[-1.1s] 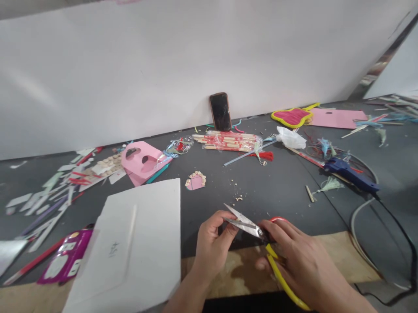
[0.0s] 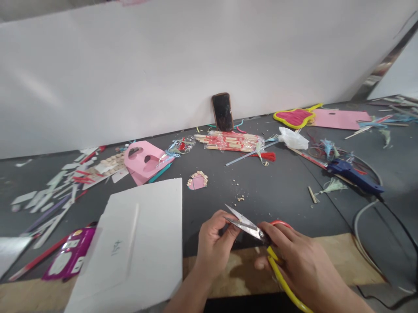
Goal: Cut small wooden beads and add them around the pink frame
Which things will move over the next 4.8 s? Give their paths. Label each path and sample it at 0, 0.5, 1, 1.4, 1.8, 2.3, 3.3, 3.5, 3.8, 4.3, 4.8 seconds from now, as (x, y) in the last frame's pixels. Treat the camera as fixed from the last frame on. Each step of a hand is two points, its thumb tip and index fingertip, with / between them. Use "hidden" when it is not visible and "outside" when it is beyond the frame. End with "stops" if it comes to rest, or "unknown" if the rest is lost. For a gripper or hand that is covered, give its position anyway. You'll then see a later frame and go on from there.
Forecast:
scissors with yellow and red handles: (266, 241) (271, 245) (269, 243) (268, 241) (269, 243) (263, 237) (263, 229) (262, 229) (260, 228) (259, 228) (264, 230)
small wooden bead: (238, 224) (240, 228) (239, 222) (238, 226) (239, 225) (235, 221) (235, 215) (235, 213) (233, 210) (232, 212) (236, 215)
left hand: (240, 220)/(242, 230) (242, 224)/(246, 238) (242, 223)/(243, 228) (239, 224)/(242, 230) (240, 223)/(243, 233) (236, 217)/(239, 226) (235, 212)/(238, 219) (234, 210)/(238, 219) (233, 207)/(237, 216) (231, 210)/(235, 217) (240, 213)/(243, 223)
right hand: (267, 248)/(258, 226) (270, 251)/(261, 230) (266, 248)/(261, 230) (274, 252)/(260, 226) (262, 252)/(260, 227) (257, 246)/(257, 228) (255, 238)/(251, 217) (254, 239)/(251, 217) (250, 236)/(250, 220) (251, 237)/(249, 216) (254, 247)/(251, 218)

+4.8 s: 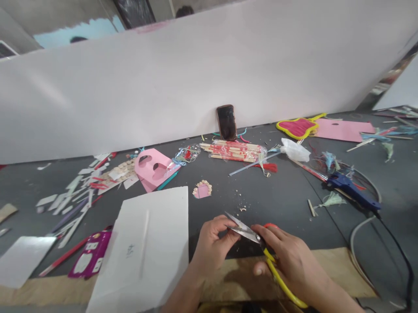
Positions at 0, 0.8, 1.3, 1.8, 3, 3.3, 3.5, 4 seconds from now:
small wooden bead: (238, 229) (237, 220) (233, 229) (231, 228) (233, 228) (234, 227) (233, 225) (234, 229)
left hand: (241, 228)/(244, 236) (238, 221)/(241, 229) (237, 226)/(240, 237) (233, 226)/(236, 240) (236, 226)/(241, 238) stops
right hand: (253, 259)/(252, 230) (253, 247)/(252, 235) (248, 263)/(248, 228) (247, 253)/(245, 239) (246, 255)/(243, 231) (249, 249)/(247, 238) (249, 249)/(246, 235) (256, 253)/(248, 226)

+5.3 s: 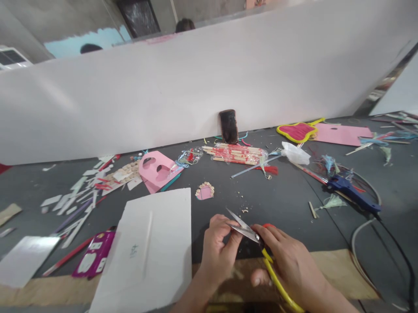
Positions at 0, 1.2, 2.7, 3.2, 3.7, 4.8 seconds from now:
scissors with yellow and red handles: (262, 243) (261, 245) (262, 246) (267, 228) (268, 224) (275, 226)
left hand: (241, 227)/(245, 236) (241, 224)/(246, 238) (239, 227)/(244, 242) (225, 223)/(229, 231) (243, 237)/(248, 243) (231, 218)/(237, 222)
right hand: (256, 256)/(251, 230) (251, 250)/(254, 244) (252, 251)/(256, 252) (261, 235)/(261, 215) (270, 231)/(264, 211) (278, 232)/(274, 211)

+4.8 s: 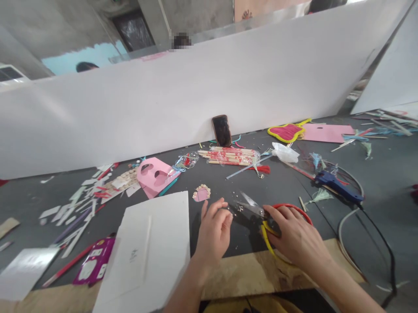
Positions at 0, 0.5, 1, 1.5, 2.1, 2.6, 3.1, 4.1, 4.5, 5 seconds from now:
scissors with yellow and red handles: (268, 221) (265, 213) (259, 226) (252, 238) (250, 239) (250, 242) stops
small wooden bead: hidden (227, 217) (228, 220) (227, 225) (226, 225) (228, 225) (229, 228) stops
left hand: (226, 215)/(231, 218) (226, 216)/(227, 221) (227, 220)/(231, 226) (229, 224)/(232, 228) (228, 223)/(232, 229) (228, 223)/(231, 233) (230, 225)/(235, 233) (230, 228)/(234, 230) (230, 229)/(234, 234) (229, 229)/(233, 235)
right hand: (271, 226)/(266, 207) (262, 225)/(260, 205) (260, 236)/(254, 215) (257, 250)/(246, 226) (251, 249)/(242, 226) (247, 251)/(243, 230) (246, 262)/(244, 229) (248, 256)/(244, 230) (249, 255)/(244, 230) (246, 253)/(244, 238)

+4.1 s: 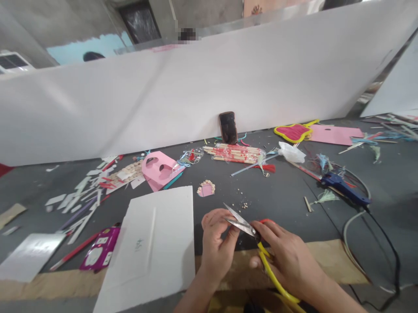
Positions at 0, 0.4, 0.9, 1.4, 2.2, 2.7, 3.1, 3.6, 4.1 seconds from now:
left hand: (237, 223)/(240, 225) (237, 225)/(241, 229) (236, 224)/(239, 230) (235, 222)/(240, 228) (238, 223)/(243, 233) (236, 221)/(240, 227) (239, 224)/(241, 229) (237, 220)/(241, 230) (239, 223)/(245, 235)
right hand: (254, 251)/(250, 226) (255, 251)/(250, 226) (252, 248)/(250, 234) (251, 247)/(249, 229) (253, 244)/(254, 241) (256, 248)/(248, 225) (251, 253)/(249, 228) (253, 243)/(251, 231) (250, 254)/(248, 227)

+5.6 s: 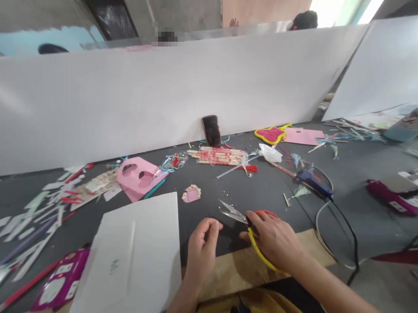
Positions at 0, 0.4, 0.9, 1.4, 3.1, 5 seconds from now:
scissors with yellow and red handles: (253, 226) (252, 217) (252, 220) (256, 223) (273, 229) (258, 248)
left hand: (216, 220)/(221, 229) (232, 233)/(237, 238) (235, 231)/(238, 235) (228, 225)/(231, 231) unknown
right hand: (244, 231)/(246, 217) (258, 224)/(249, 206) (257, 226)/(248, 209) (255, 230)/(253, 212) (264, 238)/(268, 215) (246, 245)/(239, 237)

